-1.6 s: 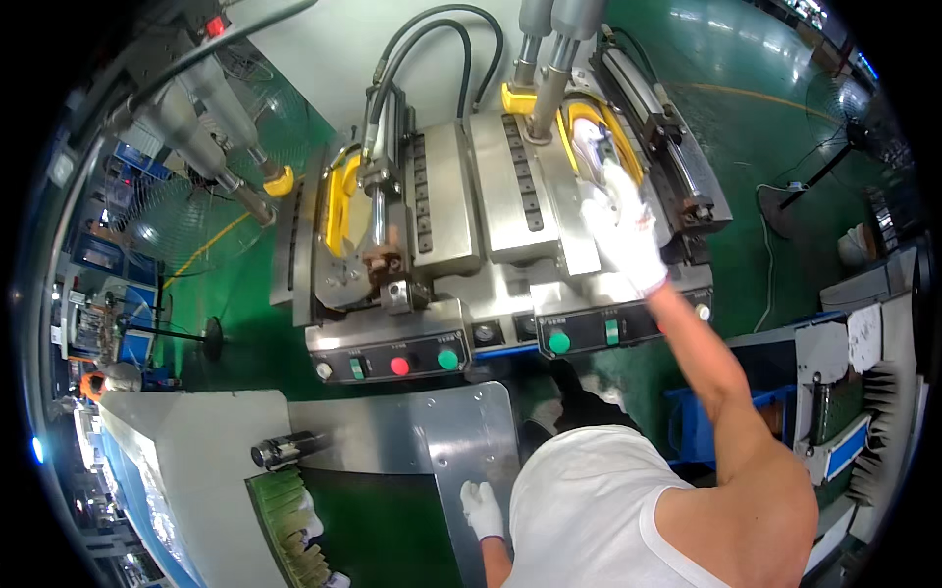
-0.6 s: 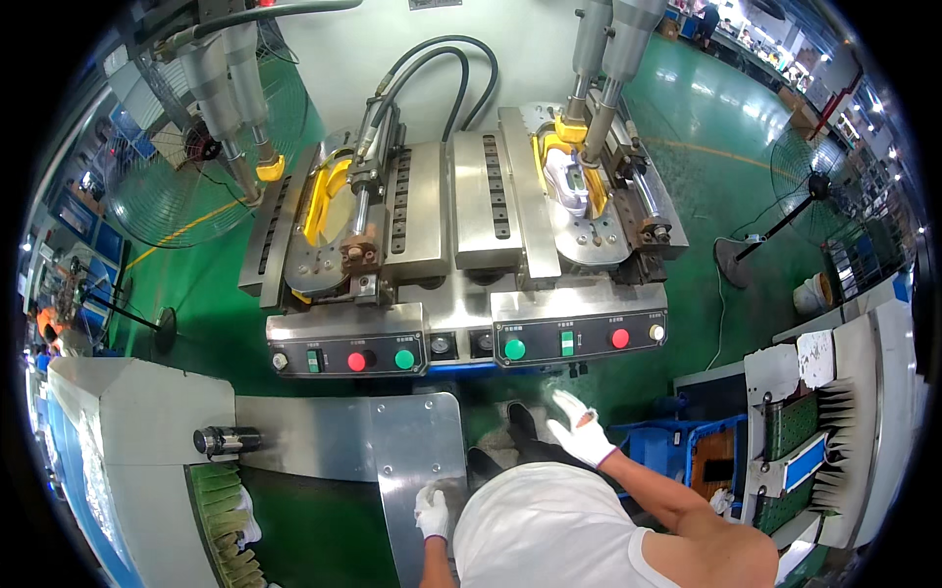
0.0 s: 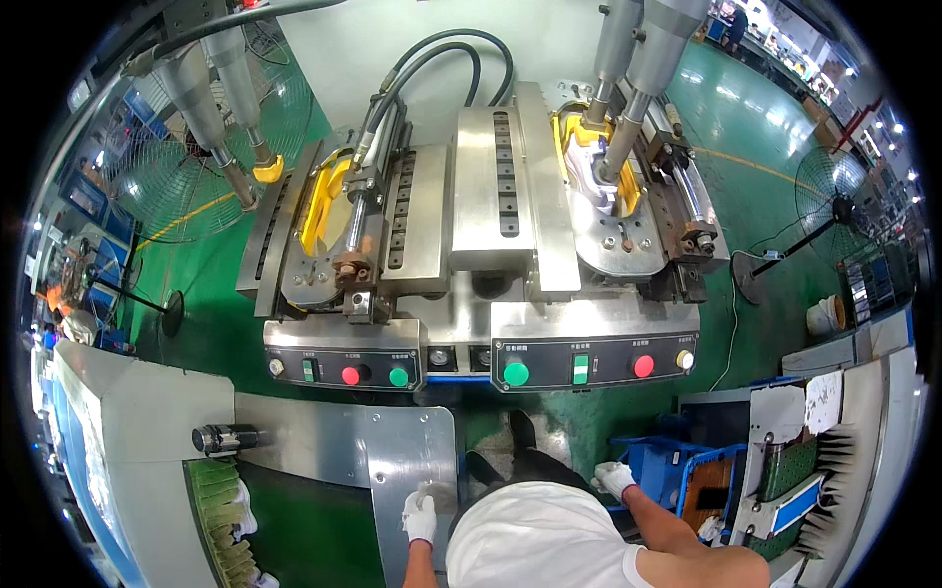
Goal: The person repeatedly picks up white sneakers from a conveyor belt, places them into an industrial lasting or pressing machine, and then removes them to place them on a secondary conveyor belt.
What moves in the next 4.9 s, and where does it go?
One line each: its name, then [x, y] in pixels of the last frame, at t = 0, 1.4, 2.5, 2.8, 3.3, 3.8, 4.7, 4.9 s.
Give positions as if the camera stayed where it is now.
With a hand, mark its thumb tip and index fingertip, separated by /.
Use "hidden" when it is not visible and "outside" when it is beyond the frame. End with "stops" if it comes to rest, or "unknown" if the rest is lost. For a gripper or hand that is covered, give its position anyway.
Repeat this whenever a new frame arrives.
white sneaker: [243, 510] [243, 510] [293, 525] [337, 538] [331, 497] [297, 252] [349, 207] [303, 215]
left hand: [428, 498]/[419, 494] [443, 508]/[440, 504] [307, 529]/[294, 531] [341, 553]/[334, 542] [278, 497]/[311, 446] [339, 416]/[312, 406] [402, 501]/[392, 506] [422, 525]/[408, 530]
right hand: [596, 473]/[597, 484] [584, 431]/[581, 427] [549, 464]/[558, 451] [418, 501]/[421, 486] [386, 490]/[367, 467] [317, 251]/[321, 232] [342, 208]/[353, 197] [292, 226]/[312, 205]

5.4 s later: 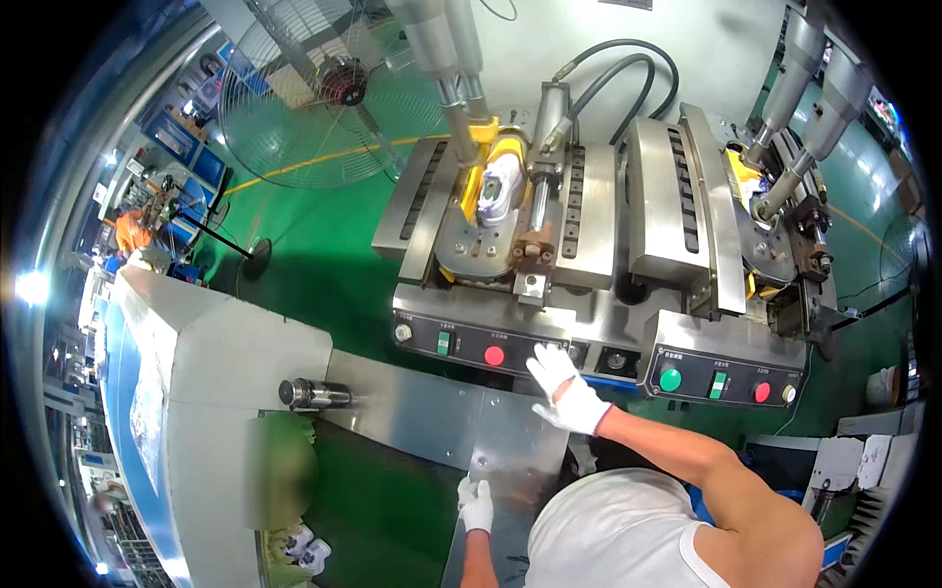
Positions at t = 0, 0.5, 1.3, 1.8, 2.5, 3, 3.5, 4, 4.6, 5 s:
white sneaker: [751, 198] [751, 198] [751, 198] [751, 198] [751, 198] [751, 198] [751, 198] [723, 232] [642, 405] [519, 458]
white sneaker: [313, 556] [313, 556] [313, 556] [313, 556] [332, 559] [537, 484] [776, 433] [804, 412] [729, 221] [720, 220]
left hand: [485, 484]/[467, 480] [512, 490]/[496, 487] [533, 509]/[517, 509] [459, 527]/[445, 526] [333, 562]/[331, 563] [559, 508]/[555, 489] [746, 276]/[726, 249] [712, 226]/[694, 215] [615, 449]/[590, 425] [534, 466]/[500, 467]
right hand: [540, 408]/[535, 365] [666, 468]/[677, 465] [652, 427]/[648, 423] [691, 461]/[696, 460] [614, 501]/[622, 489] [555, 502]/[552, 479] [764, 472]/[765, 434] [778, 459]/[776, 436] [727, 225]/[733, 217] [715, 226]/[721, 223]

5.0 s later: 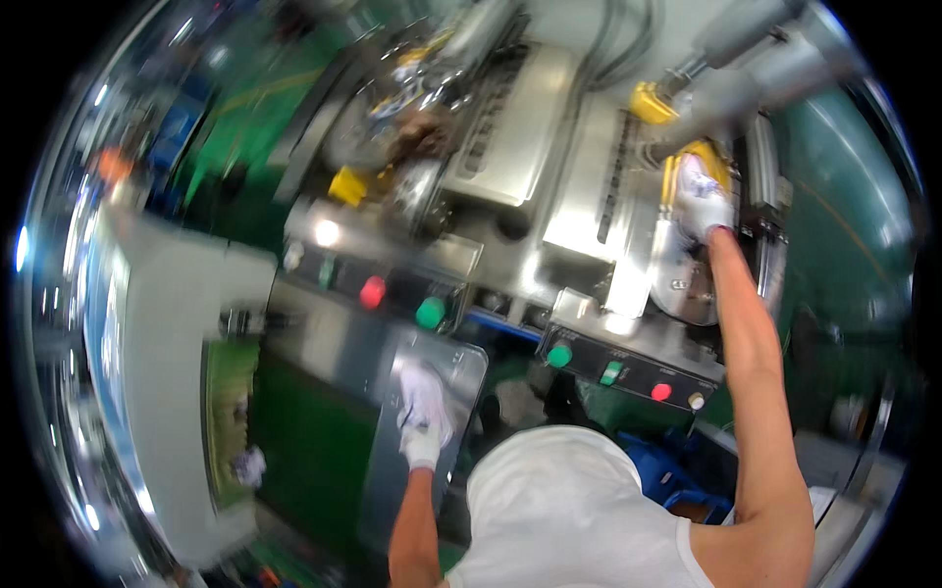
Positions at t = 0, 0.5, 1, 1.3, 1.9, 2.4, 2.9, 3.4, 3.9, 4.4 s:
white sneaker: [422, 403] [436, 387] [443, 388] [465, 392] [474, 398] [429, 375] [429, 387] [429, 400] stops
white sneaker: [408, 94] [408, 94] [408, 94] [408, 94] [408, 94] [408, 94] [408, 94] [408, 94] [423, 115] [431, 107]
white sneaker: [698, 191] [723, 172] stops
white sneaker: hidden [239, 401] [239, 401] [239, 401] [239, 393] [338, 448] [339, 448] [500, 339] [534, 314] [561, 300]
left hand: [439, 413]/[412, 407] [458, 407]/[428, 397] [455, 429]/[442, 410] [406, 422]/[399, 404] [254, 379]/[247, 376] [342, 441]/[338, 437] [267, 452]/[288, 378] [366, 276]/[360, 239] [417, 153]/[414, 124] [434, 108]/[416, 91]
right hand: [689, 196]/[698, 195] [552, 372]/[561, 327] [437, 405]/[441, 368] [460, 393]/[455, 378] [472, 399]/[465, 376] [426, 407]/[436, 387] [400, 430]/[391, 420] [536, 384]/[506, 312] [568, 385]/[531, 312] [563, 351]/[563, 285]

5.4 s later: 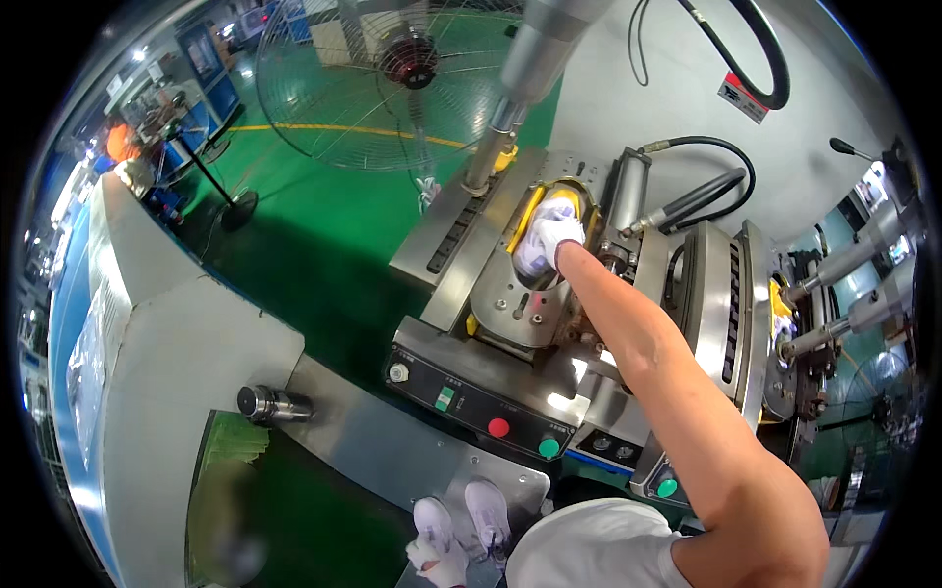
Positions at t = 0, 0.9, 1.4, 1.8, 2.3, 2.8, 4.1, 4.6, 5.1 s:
white sneaker: [489, 517] [489, 517] [489, 517] [489, 508] [592, 564] outside hidden hidden hidden
white sneaker: [434, 532] [443, 520] [448, 516] [453, 518] [555, 543] outside hidden hidden hidden
white sneaker: [545, 235] [566, 236] [565, 230] [565, 230] [565, 230] [565, 230] hidden hidden hidden
white sneaker: [243, 545] [243, 545] [243, 545] [243, 545] [243, 545] [243, 545] [243, 545] [255, 554] [296, 556]
left hand: [450, 544]/[429, 537] [462, 532]/[433, 528] [473, 529]/[440, 519] [475, 536]/[446, 518] [543, 565]/[537, 534] outside outside [248, 558]/[228, 561] [298, 564]/[290, 561]
right hand: [544, 224]/[552, 221] [547, 220]/[556, 215] [541, 459]/[543, 415] [487, 520]/[511, 491] [585, 575]/[610, 554] outside [551, 543]/[554, 530] [640, 547]/[639, 543] [502, 565]/[505, 547]

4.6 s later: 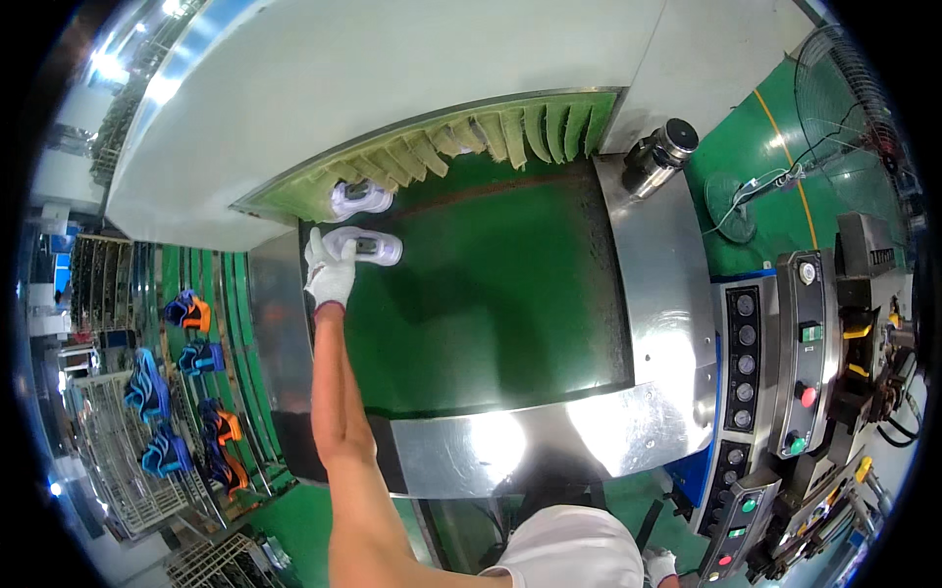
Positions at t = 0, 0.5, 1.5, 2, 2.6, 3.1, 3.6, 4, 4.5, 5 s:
white sneaker: hidden hidden [820, 512] [822, 514] [711, 476] [649, 415] [660, 415] [658, 429] [664, 427] [660, 412]
white sneaker: [362, 247] [437, 293] outside [737, 587] [814, 487] [812, 494] [833, 515] stops
white sneaker: hidden hidden hidden hidden hidden hidden [475, 155] [475, 155] [458, 182] [446, 202]
left hand: [355, 246]/[320, 229] [437, 305]/[431, 294] [811, 517]/[822, 493] [822, 507]/[829, 492] [688, 488]/[698, 449] [642, 437]/[627, 402] [651, 445]/[637, 409] [602, 382]/[597, 347] [469, 154]/[452, 155] [440, 190]/[437, 184]
right hand: [651, 547]/[650, 543] [637, 479]/[644, 464] outside outside [811, 487]/[807, 492] [811, 490]/[810, 492] [729, 492]/[765, 487] [657, 453]/[693, 427] [648, 431]/[658, 417] [640, 426]/[653, 409]

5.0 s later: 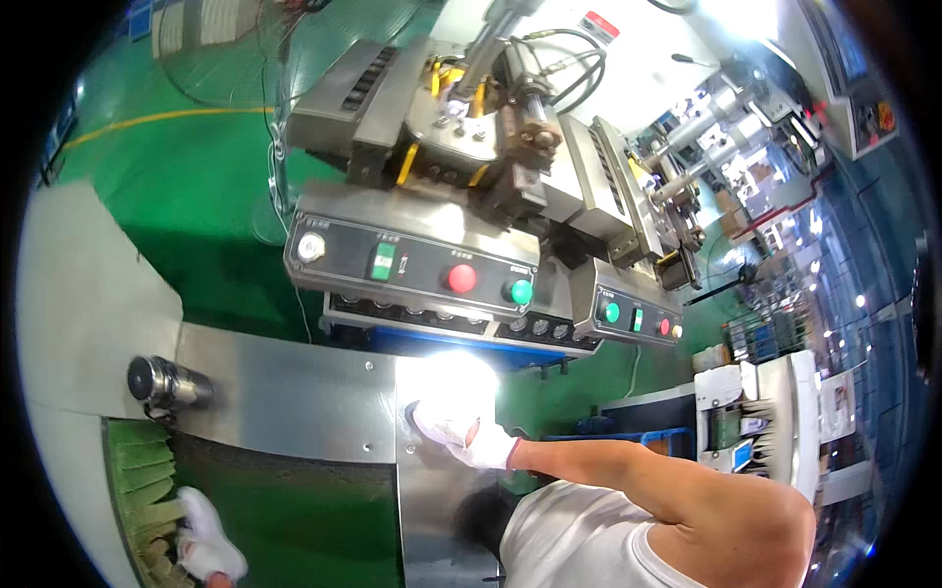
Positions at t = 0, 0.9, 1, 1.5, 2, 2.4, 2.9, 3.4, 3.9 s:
white sneaker: [446, 419] [462, 429] stops
white sneaker: [456, 106] [456, 106] [456, 106] [451, 122] [479, 102] [402, 345] [428, 484] [417, 468] [426, 468]
white sneaker: [209, 535] [572, 359] [617, 307] [630, 287] [603, 252] [475, 139] [432, 145] [448, 128] [459, 129]
left hand: [198, 535]/[192, 534] [532, 345]/[507, 312] [526, 264]/[505, 231] [451, 136]/[434, 111] [474, 123]/[456, 95] [406, 389]/[381, 382] [447, 494]/[421, 502] [448, 475]/[409, 492] [458, 471]/[413, 478]
right hand: [455, 444]/[441, 426] [594, 353]/[546, 351] [651, 318]/[584, 302] [646, 300]/[606, 291] [633, 275]/[612, 253] [484, 139]/[485, 134] [417, 145]/[426, 140] [431, 112]/[428, 121] [484, 339]/[470, 293]

